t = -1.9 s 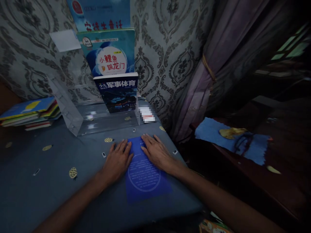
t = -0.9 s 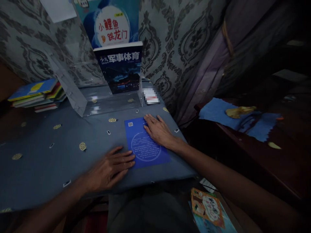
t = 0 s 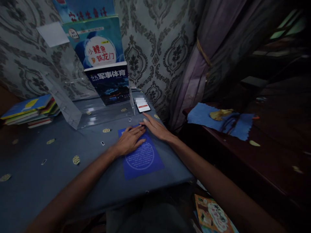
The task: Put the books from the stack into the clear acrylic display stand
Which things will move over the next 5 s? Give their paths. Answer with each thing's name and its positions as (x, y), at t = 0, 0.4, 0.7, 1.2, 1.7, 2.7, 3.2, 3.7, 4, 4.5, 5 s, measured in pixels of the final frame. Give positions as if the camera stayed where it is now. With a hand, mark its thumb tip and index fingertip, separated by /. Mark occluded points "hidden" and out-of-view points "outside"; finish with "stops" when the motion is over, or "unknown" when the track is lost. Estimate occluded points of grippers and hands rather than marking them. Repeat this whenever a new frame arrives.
dark blue notice booklet: (139, 151) (139, 148) (139, 148) (141, 151) (134, 143) (130, 145) (131, 142) (130, 133) (125, 134) (131, 140) (130, 148)
left hand: (145, 140)/(147, 130) (151, 163)/(159, 155) (150, 169)/(159, 162) (135, 135)/(129, 126) (114, 136)/(114, 134) (108, 142)/(107, 135) (112, 140)/(108, 137) (110, 121)/(108, 119) (105, 112)/(111, 113) (117, 131)/(114, 126) (113, 142)/(113, 130)
right hand: (143, 119)/(142, 113) (142, 121)/(141, 114) (142, 122)/(140, 114) (141, 123)/(139, 116) (137, 130)/(133, 123) (141, 146)/(139, 130) (142, 141)/(142, 125) (151, 129)/(151, 130) (137, 157)/(134, 161) (124, 167)/(118, 158) (144, 140)/(142, 129)

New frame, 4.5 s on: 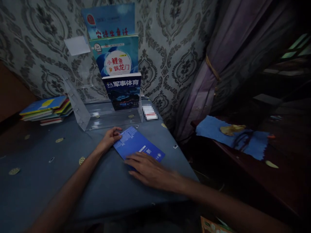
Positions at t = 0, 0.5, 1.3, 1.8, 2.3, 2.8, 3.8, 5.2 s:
dark blue notice booklet: (138, 148) (136, 156) (142, 161) (136, 131) (129, 118) (125, 106) (120, 78) (123, 84)
left hand: (124, 137)/(121, 131) (121, 147)/(120, 135) (137, 146)/(133, 144) (123, 126)/(120, 129) (118, 121)/(116, 125) (115, 111)/(112, 115) (109, 86)/(106, 91) (111, 92)/(112, 95)
right hand: (129, 175)/(124, 165) (151, 149)/(149, 137) (153, 145)/(152, 130) (144, 135)/(144, 138) (138, 117)/(143, 122) (136, 104)/(137, 108) (134, 81)/(134, 83) (137, 85)/(138, 89)

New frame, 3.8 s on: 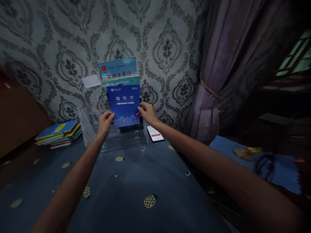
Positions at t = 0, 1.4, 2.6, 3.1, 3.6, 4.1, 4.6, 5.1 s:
dark blue notice booklet: (125, 106) (128, 110) (129, 115) (129, 116) (129, 117) (129, 118) stops
left hand: (115, 113)/(113, 116) (117, 117)/(118, 120) (118, 123)/(118, 125) (118, 123)/(118, 124) (118, 123)/(118, 123) (118, 124)/(118, 122) (118, 125)/(118, 124) (117, 131)/(117, 124)
right hand: (138, 107)/(137, 109) (141, 111)/(141, 114) (142, 116)/(142, 117) (142, 117)/(142, 115) (142, 117)/(141, 114) (142, 117)/(141, 114) (143, 119)/(141, 116) (138, 132)/(139, 122)

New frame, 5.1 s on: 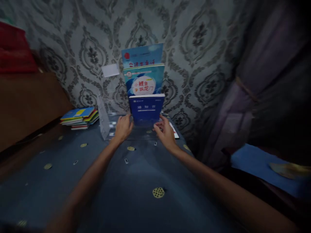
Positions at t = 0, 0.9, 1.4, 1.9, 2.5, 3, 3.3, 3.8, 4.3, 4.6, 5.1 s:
light blue book with yellow patch: (78, 113) (78, 113) (78, 112) (78, 115) (78, 119) (78, 132) (78, 145) (81, 146) (85, 163) (100, 172) (138, 179)
left hand: (131, 122)/(132, 116) (89, 121)/(88, 121) (88, 110)/(89, 112) unknown
right hand: (154, 126)/(156, 117) (140, 157)/(135, 160) (141, 157)/(135, 159) (139, 157)/(133, 158) (140, 157)/(135, 159) (139, 157)/(135, 159) (139, 157)/(135, 159) (140, 158)/(135, 160) (140, 160)/(137, 161) (141, 160)/(137, 160) (146, 155)/(142, 154)

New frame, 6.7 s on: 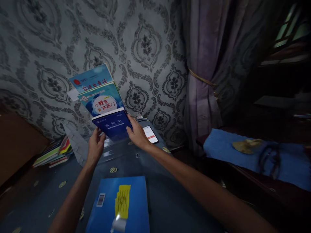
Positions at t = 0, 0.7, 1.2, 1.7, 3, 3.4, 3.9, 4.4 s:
light blue book with yellow patch: (120, 206) (120, 206) (119, 207) (120, 206) (132, 202) (136, 202) stops
left hand: (106, 131)/(103, 124) (105, 135)/(101, 125) (106, 168)/(111, 164) (103, 182)/(107, 176) (115, 190)/(118, 183) (109, 189)/(112, 174) (111, 187)/(112, 174) (115, 185)/(118, 176)
right hand: (127, 127)/(125, 113) (129, 128)/(126, 114) (126, 184)/(119, 175) (120, 214)/(117, 192) (134, 207)/(130, 195) (109, 201)/(106, 188) (113, 199)/(115, 178) (126, 187)/(126, 171)

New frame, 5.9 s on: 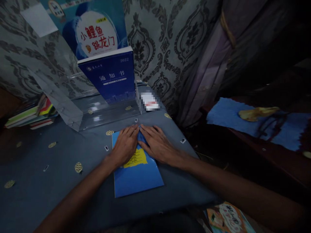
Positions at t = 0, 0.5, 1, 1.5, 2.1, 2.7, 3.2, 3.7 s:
light blue book with yellow patch: (136, 161) (136, 160) (134, 158) (132, 158) (132, 160) (131, 158) (125, 153) (119, 153)
left hand: (135, 137)/(141, 128) (134, 137)/(141, 129) (139, 139)/(143, 130) (140, 148)/(149, 140) (146, 174)/(158, 164) (150, 192)/(161, 175) (150, 174)/(154, 159) (141, 152)/(144, 141)
right hand: (139, 140)/(137, 129) (139, 141)/(138, 129) (147, 148)/(139, 138) (157, 168)/(144, 156) (167, 194)/(151, 179) (166, 197)/(155, 187) (163, 172)/(153, 170) (154, 150)/(145, 146)

